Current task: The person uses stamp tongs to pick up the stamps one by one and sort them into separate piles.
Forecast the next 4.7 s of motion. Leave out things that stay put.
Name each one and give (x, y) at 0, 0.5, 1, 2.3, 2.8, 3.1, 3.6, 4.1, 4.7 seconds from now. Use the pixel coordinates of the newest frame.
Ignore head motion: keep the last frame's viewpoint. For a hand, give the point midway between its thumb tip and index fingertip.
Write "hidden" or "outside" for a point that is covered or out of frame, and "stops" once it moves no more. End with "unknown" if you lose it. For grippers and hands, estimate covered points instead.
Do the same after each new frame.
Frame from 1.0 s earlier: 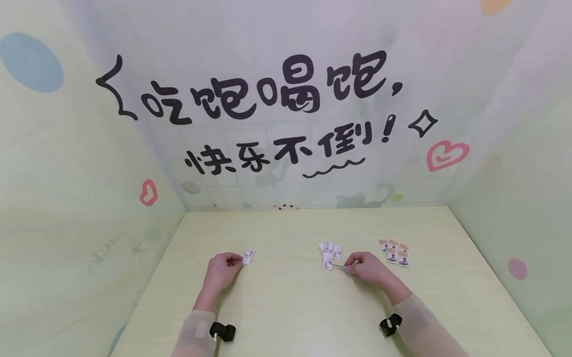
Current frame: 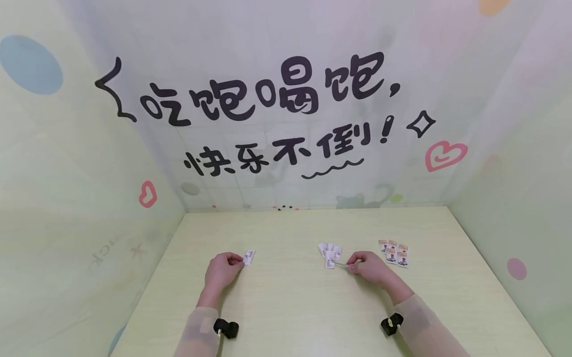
metal stamp tongs: (345, 265) (344, 264) (346, 265) (277, 258) (265, 257) (261, 260) (261, 260) (272, 260) (300, 272)
white and purple stamp: (249, 256) (249, 256) (249, 256) (250, 256) (249, 256) (249, 255) (249, 256) (258, 256) (283, 274)
left hand: (234, 261) (234, 262) (233, 262) (235, 261) (235, 262) (235, 261) (235, 262) (233, 259) (260, 261)
right hand: (338, 266) (338, 266) (341, 267) (270, 260) (257, 260) (253, 262) (254, 263) (266, 264) (295, 274)

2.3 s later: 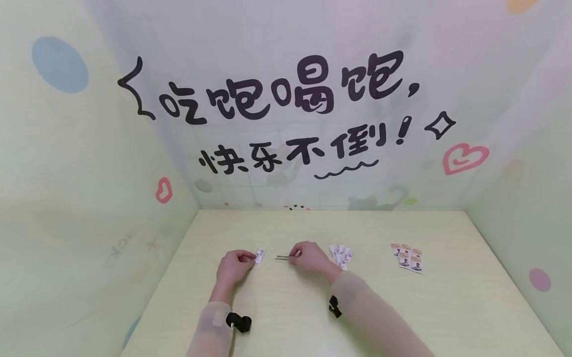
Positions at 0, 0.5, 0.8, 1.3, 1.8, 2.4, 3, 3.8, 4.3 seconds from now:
metal stamp tongs: (288, 258) (276, 257) (272, 259) (272, 259) (283, 259) (310, 273) (321, 281) (325, 282) (325, 278)
white and purple stamp: (261, 255) (261, 255) (260, 254) (260, 254) (270, 255) (295, 274) (306, 284) (313, 276) (312, 274)
left hand: (246, 259) (246, 260) (246, 259) (246, 260) (244, 257) (271, 260) (294, 278) (297, 276) (297, 275)
right hand: (281, 259) (268, 258) (264, 261) (265, 262) (277, 263) (306, 275) (318, 280) stops

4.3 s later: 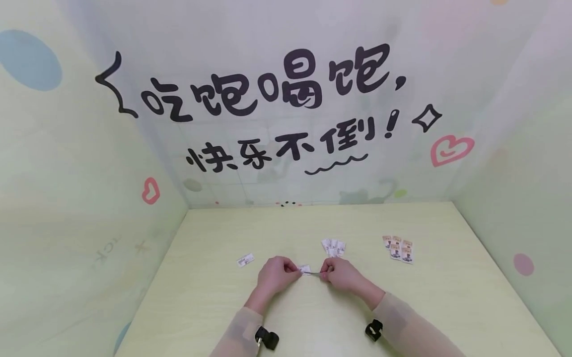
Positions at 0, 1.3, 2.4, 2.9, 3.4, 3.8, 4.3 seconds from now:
metal stamp tongs: (317, 274) (323, 278) (327, 281) (327, 281) (331, 279) (338, 273) (353, 271)
white and purple stamp: (305, 270) (310, 281) (313, 273) (314, 273) (316, 275) (323, 269) (336, 271)
left hand: (290, 271) (299, 281) (303, 278) (302, 279) (296, 276) (266, 268) (233, 261)
right hand: (313, 276) (320, 278) (323, 282) (323, 281) (326, 280) (333, 276) (347, 273)

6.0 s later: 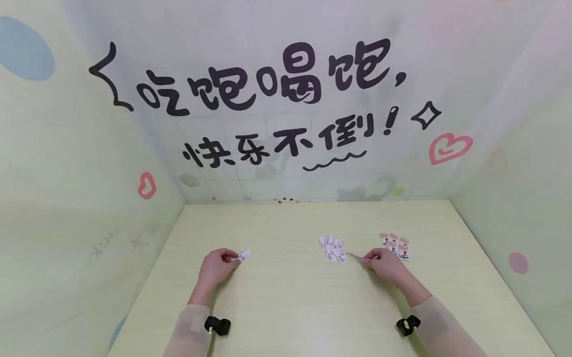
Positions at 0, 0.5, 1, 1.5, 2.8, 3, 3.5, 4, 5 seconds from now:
metal stamp tongs: (359, 258) (340, 251) (306, 253) (271, 260) (275, 264) (287, 271) (304, 272) stops
white and purple stamp: (244, 255) (244, 256) (244, 256) (243, 256) (258, 266) (271, 278) (289, 279) (289, 277) (292, 273)
left hand: (229, 258) (229, 258) (229, 259) (229, 259) (238, 256) (252, 261) (277, 277) (280, 276) (281, 272)
right hand: (353, 261) (333, 254) (297, 256) (265, 263) (270, 265) (284, 270) (301, 269) (301, 271) (302, 274)

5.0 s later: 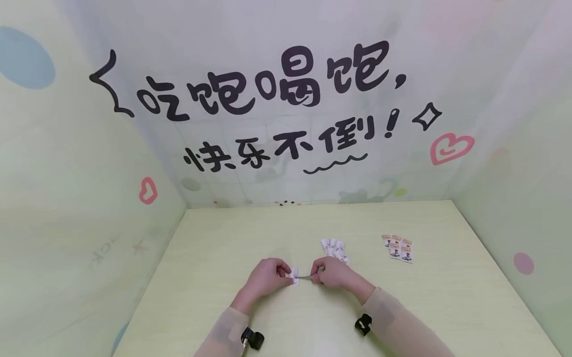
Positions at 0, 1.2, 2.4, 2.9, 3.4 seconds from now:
metal stamp tongs: (307, 278) (337, 255) (349, 253) (368, 253) (369, 265)
white and purple stamp: (293, 277) (324, 254) stops
left hand: (283, 276) (299, 262) (296, 262) (291, 259) (287, 259)
right hand: (304, 278) (331, 259) (342, 256) (360, 258) (358, 263)

